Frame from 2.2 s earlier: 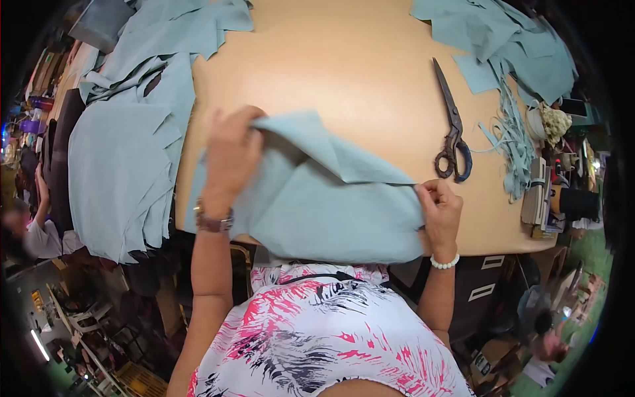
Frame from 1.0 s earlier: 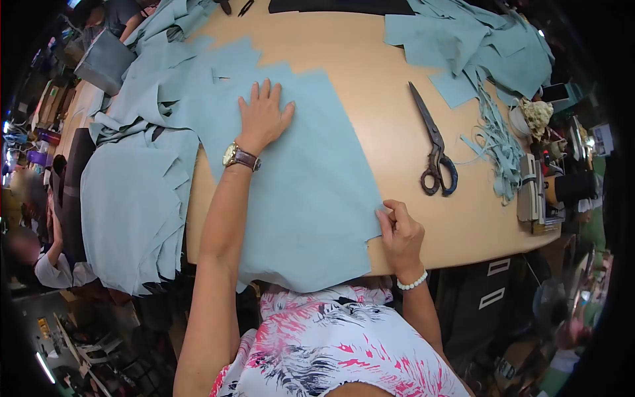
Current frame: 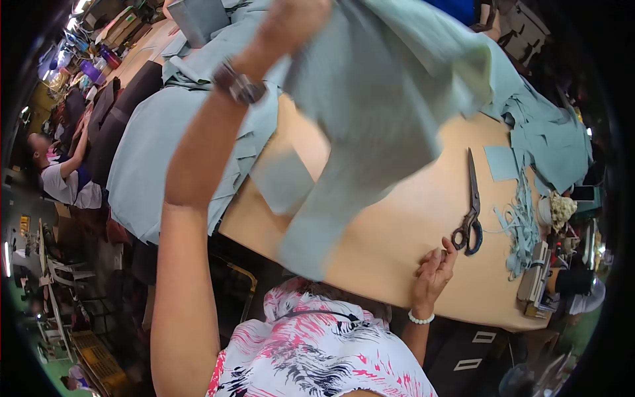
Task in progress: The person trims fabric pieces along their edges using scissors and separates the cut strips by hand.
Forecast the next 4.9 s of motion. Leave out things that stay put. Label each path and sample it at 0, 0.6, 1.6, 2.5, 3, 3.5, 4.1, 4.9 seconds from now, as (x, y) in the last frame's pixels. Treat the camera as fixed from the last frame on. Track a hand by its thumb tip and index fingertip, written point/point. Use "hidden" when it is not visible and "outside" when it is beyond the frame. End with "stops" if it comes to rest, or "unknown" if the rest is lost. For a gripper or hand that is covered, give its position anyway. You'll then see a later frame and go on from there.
light teal fabric panel: (372, 109) (282, 78) stops
light teal fabric panel: (154, 159) (154, 159) (170, 157) (176, 158) (348, 128) (401, 61) (298, 183) (324, 188)
left hand: outside (180, 51)/(164, 48) (219, 162)/(218, 156) (266, 137)/(281, 116) (259, 140)/(260, 107) unknown
right hand: (438, 248)/(442, 240) (434, 246)/(441, 237) (424, 242)/(435, 236) (342, 191)/(361, 151) (518, 108)/(506, 88) unknown

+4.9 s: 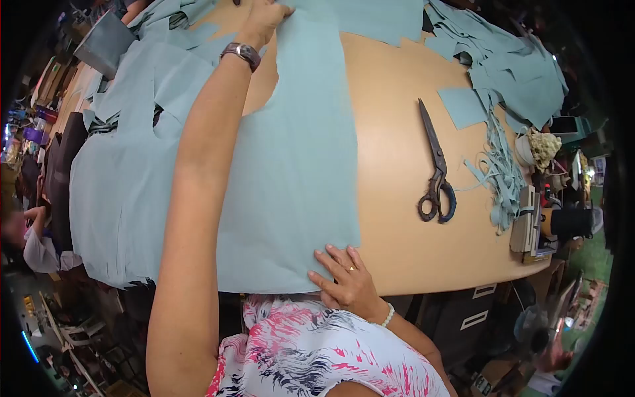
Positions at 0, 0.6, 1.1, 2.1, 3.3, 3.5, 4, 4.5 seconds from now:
light teal fabric panel: (253, 194) (255, 206) (237, 217) (246, 205) (243, 214) (247, 229) (241, 229) (242, 235)
large black tailor's scissors: (439, 171) (439, 171) (436, 190) (359, 272) (383, 286) (382, 292) (380, 192) (387, 101)
left hand: (285, 5)/outside (315, 93)/(311, 64) (333, 255)/(340, 233) (302, 105)/(305, 89) (349, 192)/(345, 154) (356, 226)/(352, 185) (362, 270)/(361, 234) (361, 298)/(367, 270)
right hand: (323, 292)/(313, 274) (355, 267)/(363, 245) (426, 225)/(434, 220) (361, 308)/(369, 313) (381, 320)/(385, 324) (381, 324)/(384, 328) (378, 218)/(395, 226) (385, 119)/(398, 127)

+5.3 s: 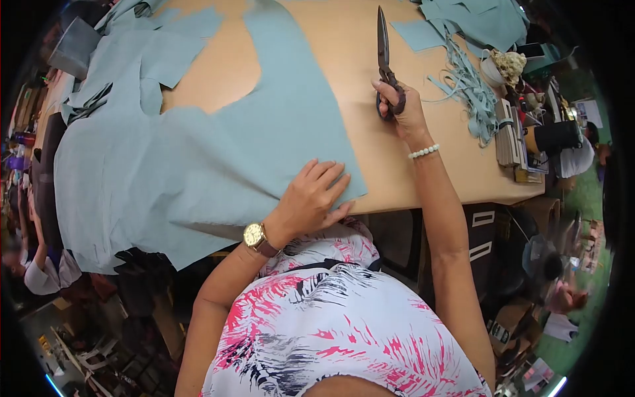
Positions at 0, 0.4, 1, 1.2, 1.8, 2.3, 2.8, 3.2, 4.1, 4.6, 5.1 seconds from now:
light teal fabric panel: (220, 164) (221, 165) (222, 169) (222, 169) (226, 165) (231, 165) (232, 163) (232, 164) (234, 165) stops
large black tailor's scissors: (385, 69) (398, 202) (378, 238) (377, 229) (375, 230) (377, 230) (375, 218) (373, 215) (371, 203) stops
left hand: (344, 202)/(348, 176) (343, 194)/(352, 173) (348, 202)/(359, 190) (348, 203)/(358, 189) (348, 202)/(357, 190) (349, 202)/(356, 190) (353, 206)/(356, 196) (353, 210)/(355, 200) (344, 216)/(359, 186) (343, 219)/(358, 189) (341, 221)/(357, 191)
right hand: (375, 84)/(381, 97) (400, 234)/(404, 243) (369, 281)/(382, 284) (366, 273)/(381, 277) (367, 275)/(381, 277) (370, 277)/(384, 280) (365, 264)/(379, 264) (363, 258)/(379, 261) (364, 244)/(370, 250) stops

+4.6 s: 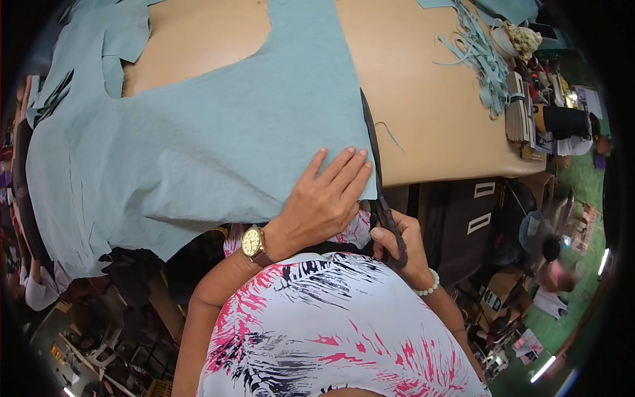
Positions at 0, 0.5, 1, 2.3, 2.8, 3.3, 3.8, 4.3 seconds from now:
light teal fabric panel: (213, 145) (216, 146) (213, 149) (214, 149) (215, 144) (215, 144) (242, 150) (252, 144)
large black tailor's scissors: (379, 184) (378, 185) (374, 163) (373, 155) (374, 159) (373, 160) (378, 162) (383, 159)
left hand: (347, 200)/(365, 165) (345, 202)/(364, 167) (340, 212)/(362, 179) (337, 222)/(356, 193) outside (291, 160)/(328, 127) (303, 60)/(295, 49) (333, 63)/(328, 26)
right hand: (367, 229)/(376, 235) (369, 234)/(376, 239) (369, 207)/(367, 215) (367, 190)/(363, 204) (366, 193)/(366, 209) (365, 193)/(368, 209) (369, 201)/(373, 213) (385, 212)/(384, 217)

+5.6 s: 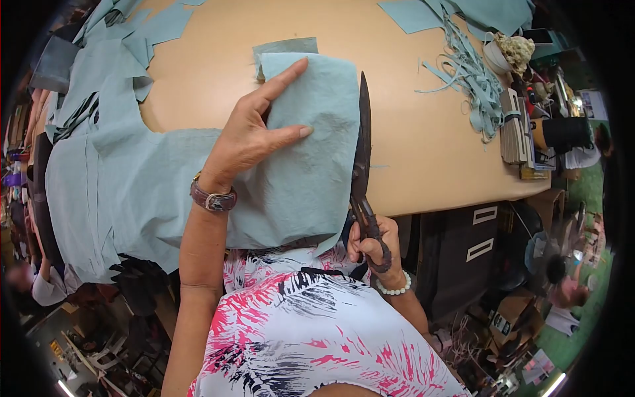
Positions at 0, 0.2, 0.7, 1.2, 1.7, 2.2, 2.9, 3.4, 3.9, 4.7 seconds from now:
light teal fabric panel: (242, 187) (243, 187) (214, 181) (175, 191) (142, 195) (160, 195) (195, 200) (194, 200) (186, 199) (198, 202)
large black tailor's scissors: (359, 184) (359, 183) (416, 113) (434, 124) (293, 180) (292, 190) (331, 164) (321, 195) (335, 206) (333, 197)
thin teal fabric strip: hidden hidden (350, 145) (422, 108) hidden hidden hidden hidden hidden hidden
right hand: (360, 244)/(354, 237) (353, 241)/(353, 237) (393, 164)/(405, 178) (432, 161)/(446, 168) (307, 232)/(309, 237) (330, 275)/(305, 247) (356, 231)/(338, 227) (341, 236)/(341, 249) (360, 261)/(345, 246) (352, 280)/(336, 248)

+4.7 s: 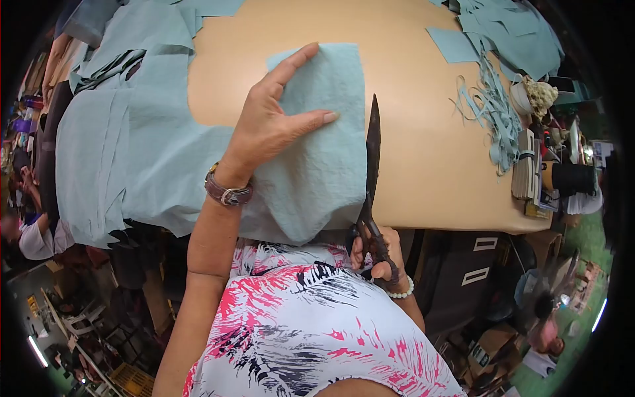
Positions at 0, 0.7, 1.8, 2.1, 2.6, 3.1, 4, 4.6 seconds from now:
light teal fabric panel: (238, 179) (249, 181) hidden hidden (268, 191) (266, 185) (262, 173) (260, 189)
large black tailor's scissors: (369, 198) (371, 199) (375, 189) (376, 188) (377, 188) (375, 187) (372, 192) (375, 175)
right hand: (379, 278)/(360, 248) (360, 274)/(361, 254) (359, 265)/(356, 241) (363, 267)/(355, 239) (357, 265)/(353, 236) (352, 261)/(355, 243) (351, 263)/(353, 248) (360, 256)/(349, 232)

